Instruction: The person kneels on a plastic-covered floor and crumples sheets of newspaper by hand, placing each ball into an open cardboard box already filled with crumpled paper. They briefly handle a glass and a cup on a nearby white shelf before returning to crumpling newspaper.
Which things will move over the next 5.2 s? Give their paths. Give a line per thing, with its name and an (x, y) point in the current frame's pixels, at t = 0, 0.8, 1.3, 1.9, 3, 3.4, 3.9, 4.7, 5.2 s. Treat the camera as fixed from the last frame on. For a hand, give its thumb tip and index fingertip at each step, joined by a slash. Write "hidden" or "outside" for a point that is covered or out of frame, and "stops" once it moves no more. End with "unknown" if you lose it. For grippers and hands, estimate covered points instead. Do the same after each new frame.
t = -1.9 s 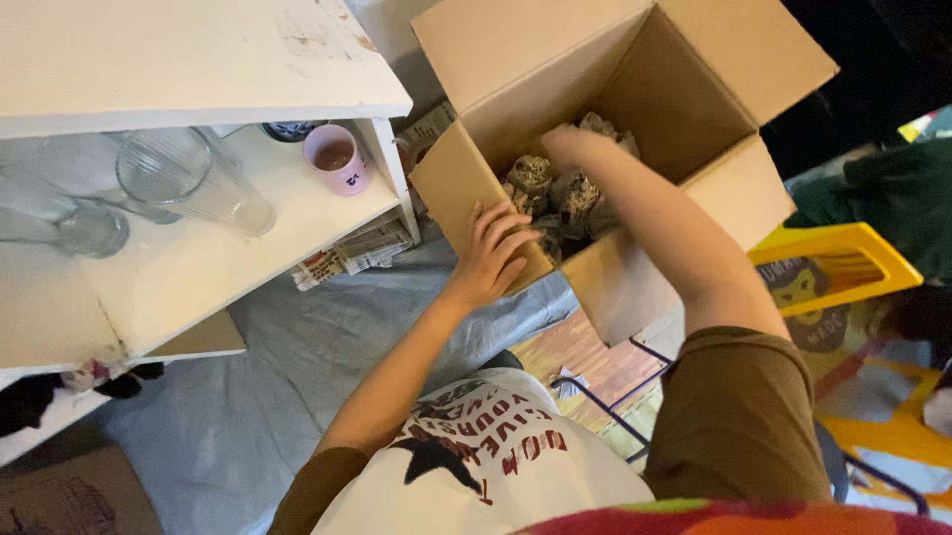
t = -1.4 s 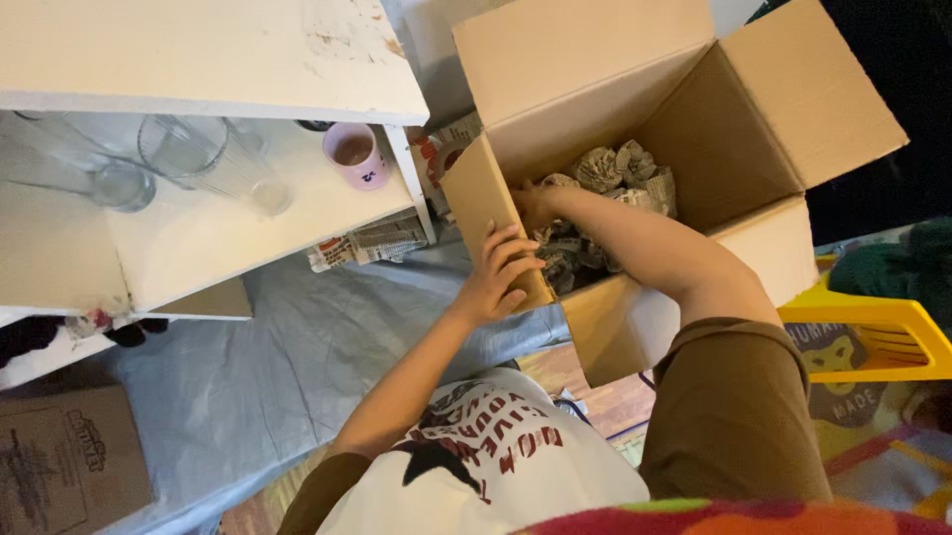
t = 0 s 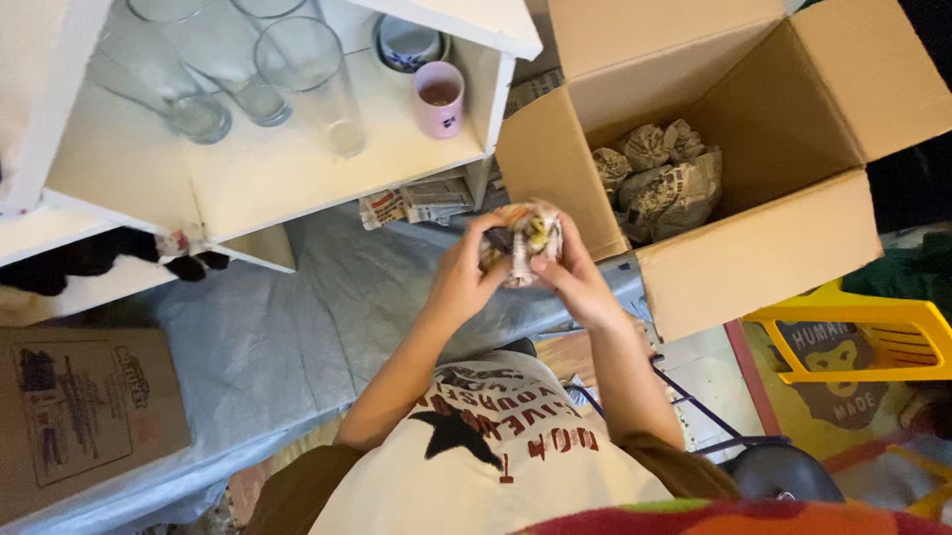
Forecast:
red and yellow printed newspaper piece: (521, 244) (452, 239) (445, 233) (464, 244) (409, 289) (405, 292) (403, 287) (414, 285) (441, 278)
small round white lid: hidden hidden hidden hidden (439, 267) (465, 116) (445, 13) (446, 14) (434, 32)
left hand: (511, 262)/(496, 219) (421, 256)/(437, 251) (436, 263)/(447, 255) (452, 255)/(457, 249) (353, 278)/(369, 267) (347, 290)/(362, 278) (343, 290)/(356, 279) (356, 279)/(369, 266) (396, 259)/(385, 247)
right hand: (536, 263)/(540, 208) (495, 268)/(489, 254) (496, 258)/(488, 250) (476, 270)/(468, 237) (467, 271)/(462, 274) (491, 146)/(509, 110) (443, 40)/(449, 26) (432, 38)/(439, 24) (463, 259)/(462, 243)

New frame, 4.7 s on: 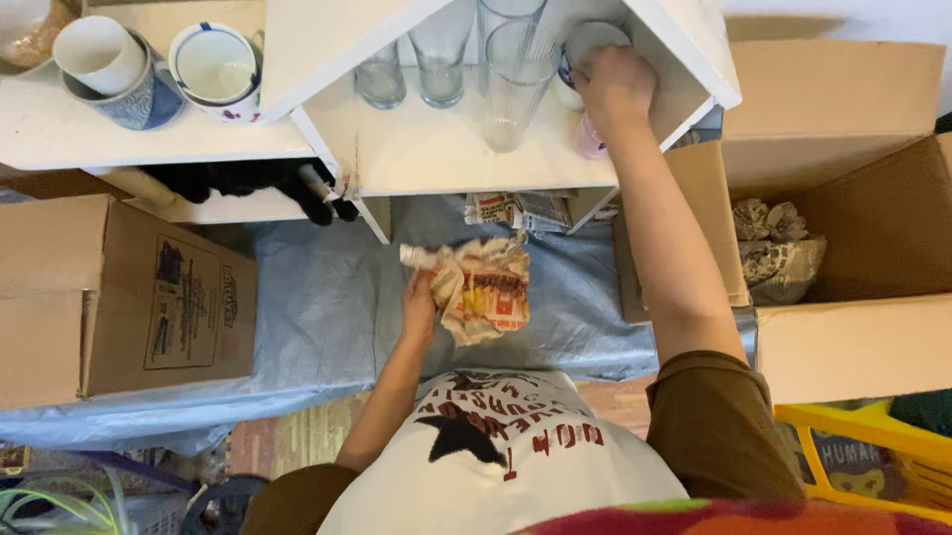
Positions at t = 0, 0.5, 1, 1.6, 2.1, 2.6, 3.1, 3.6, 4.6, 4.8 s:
red and yellow printed newspaper piece: (474, 288) (506, 287) (533, 294) (519, 300) (537, 306) (527, 301) (531, 303) (535, 300) (522, 291) (519, 288)
left hand: (425, 267)/(436, 259) (470, 258)/(456, 245) (484, 292)/(478, 287) (456, 303)/(445, 298) (508, 333)/(533, 320) (489, 268)/(505, 284) (489, 287)/(477, 293) (489, 294)/(475, 287) (504, 266)/(503, 265) (511, 278)/(504, 271)
right hand: (573, 68)/(583, 57) (534, 276)/(535, 261) (553, 299)/(549, 294) (536, 335)/(544, 299) (517, 353)/(518, 330) (567, 309)/(560, 308) (581, 294)/(577, 301) (524, 334)/(533, 310) (531, 300)/(526, 301) (534, 276)/(532, 276)

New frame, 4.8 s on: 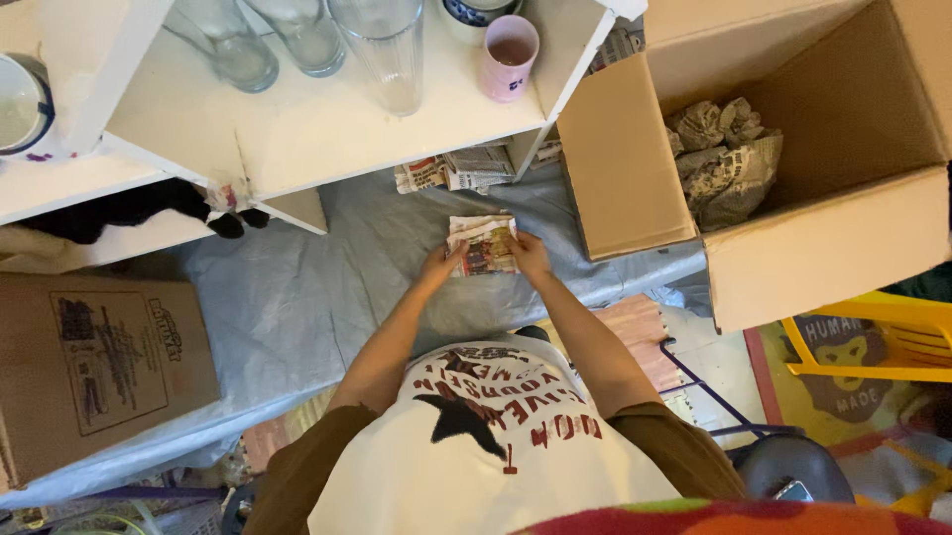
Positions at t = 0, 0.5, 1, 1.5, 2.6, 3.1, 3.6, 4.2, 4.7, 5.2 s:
red and yellow printed newspaper piece: (482, 245) (481, 254) (504, 228) (478, 198) (476, 164) stops
large black-and-white newspaper sheet: (729, 175) (729, 175) (729, 175) (729, 175) (729, 175) (686, 185) (688, 183) (697, 140) (576, 186) (479, 258)
left hand: (473, 236)/(468, 228) (467, 242)/(454, 233) (473, 162)/(463, 141) (473, 196)/(459, 169) (559, 209)/(569, 188) (640, 241)/(640, 206) (641, 245)/(648, 207) (644, 234)/(647, 200) (539, 227)/(549, 201) (460, 266)/(450, 243)
right hand: (498, 228)/(496, 228) (489, 255)/(491, 250) (510, 256)/(518, 238) (465, 165)/(461, 132) (643, 280)/(632, 240) (697, 173)/(697, 151) (681, 194)/(681, 171) (718, 151)/(728, 113) (596, 263)/(589, 251) (493, 272)/(513, 227)

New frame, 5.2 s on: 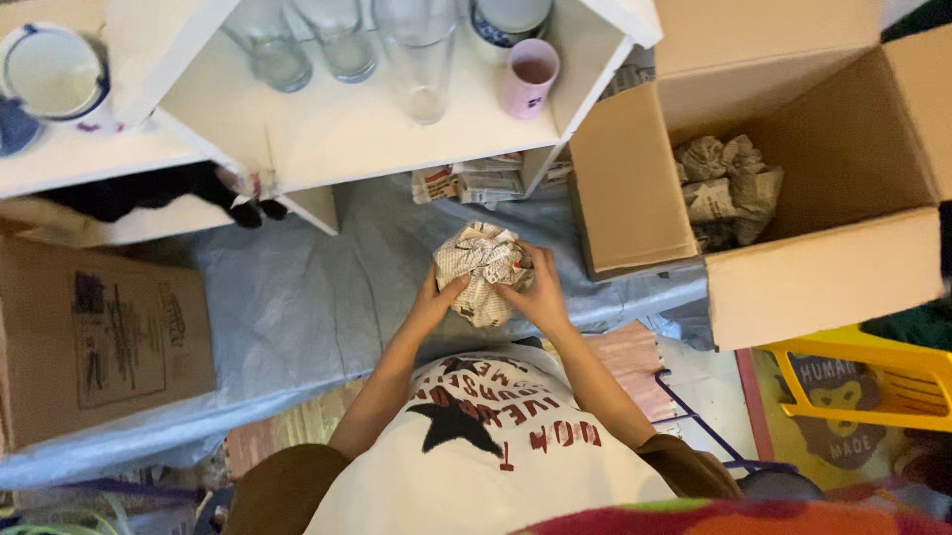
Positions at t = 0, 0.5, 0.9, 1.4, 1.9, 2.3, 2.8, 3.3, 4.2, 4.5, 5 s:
large black-and-white newspaper sheet: (482, 272) (464, 265) (454, 267) (450, 281) (449, 275) (447, 285) (466, 276) (478, 241) (486, 262) (487, 263) (456, 264)
pink plate: hidden hidden hidden hidden hidden (447, 281) (469, 279) (471, 281) (346, 141) (348, 131) (344, 128)
left hand: (463, 279)/(455, 256) (459, 279)/(432, 242) (422, 255)/(420, 245) (398, 273)/(388, 263) (461, 289)/(448, 278) (419, 290)/(412, 280) (452, 266)/(431, 257) (438, 275)/(428, 257) (369, 181)/(329, 180) (378, 171)/(343, 175) (474, 251)/(456, 240)
right hand: (496, 286)/(519, 243) (483, 272)/(492, 254) (487, 267)/(482, 245) (490, 319)/(482, 312) (463, 299)/(479, 283) (498, 289)/(494, 277) (556, 275)/(554, 265) (512, 264)/(506, 257) (516, 272)/(509, 266) (512, 270)/(508, 266) (498, 290)/(491, 266)

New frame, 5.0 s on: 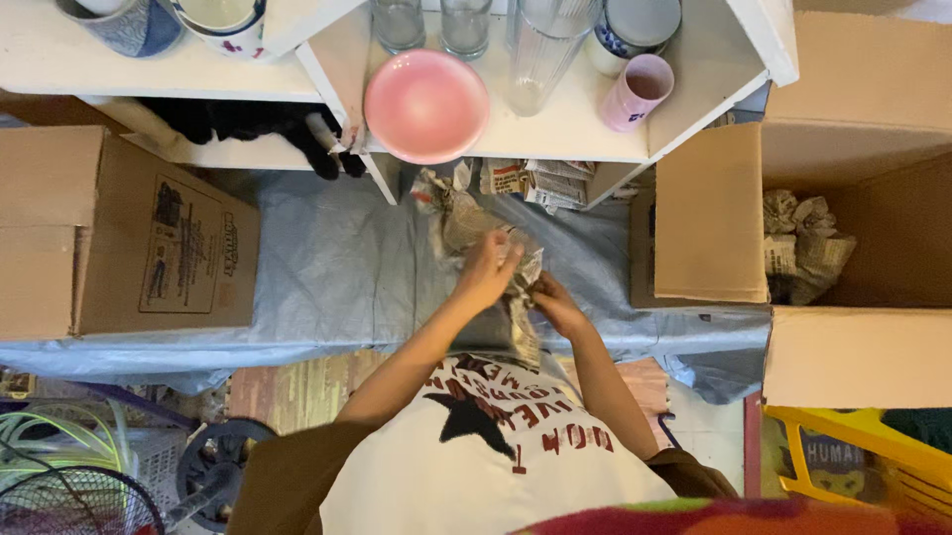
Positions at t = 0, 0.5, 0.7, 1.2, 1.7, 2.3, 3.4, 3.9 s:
large black-and-white newspaper sheet: (491, 260) (480, 283) (492, 273) (482, 272) (484, 274) (505, 287) (502, 267) (500, 269)
left hand: (515, 251)/(499, 236) (479, 254)/(470, 239) (467, 240)/(474, 230) (461, 245)/(469, 236) (506, 306)/(523, 280) (442, 315)/(453, 270) (433, 309)/(433, 289) (410, 277)/(406, 282)
right hand: (526, 295)/(524, 270) (532, 329)/(492, 279) (518, 334)/(478, 287) (533, 313)/(533, 291) (505, 296)/(500, 282) (550, 295)/(543, 273) (590, 368)/(566, 305) (576, 279)/(589, 278)

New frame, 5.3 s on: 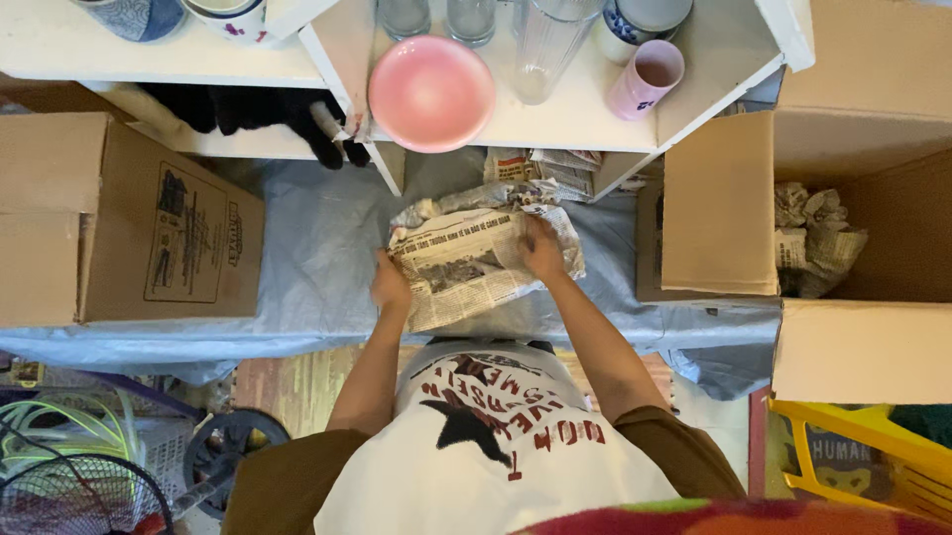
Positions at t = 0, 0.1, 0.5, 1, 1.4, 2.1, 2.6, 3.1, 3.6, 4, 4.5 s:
large black-and-white newspaper sheet: (479, 259) (472, 259) (477, 260) (484, 277) (468, 287) (517, 276) (544, 272) (542, 287) (538, 301) (534, 303) (514, 289)
left hand: (396, 253)/(380, 246) (388, 255)/(377, 253) (385, 260)/(376, 260) (397, 270)/(387, 267) (375, 269)/(368, 271) (440, 269)/(422, 247) (500, 259)/(499, 281) (483, 323)/(476, 308) (515, 337)/(540, 323) (499, 302)/(508, 267) (474, 253)/(471, 259)
right hand: (516, 235)/(524, 205) (534, 239)/(547, 216) (559, 273)/(560, 269) (506, 289)/(505, 252) (522, 244)/(530, 212) (500, 330)/(481, 315) (550, 330)/(549, 321) (556, 334)/(549, 322) (516, 356)/(506, 342) (553, 372)/(545, 354) (530, 383)/(526, 355)

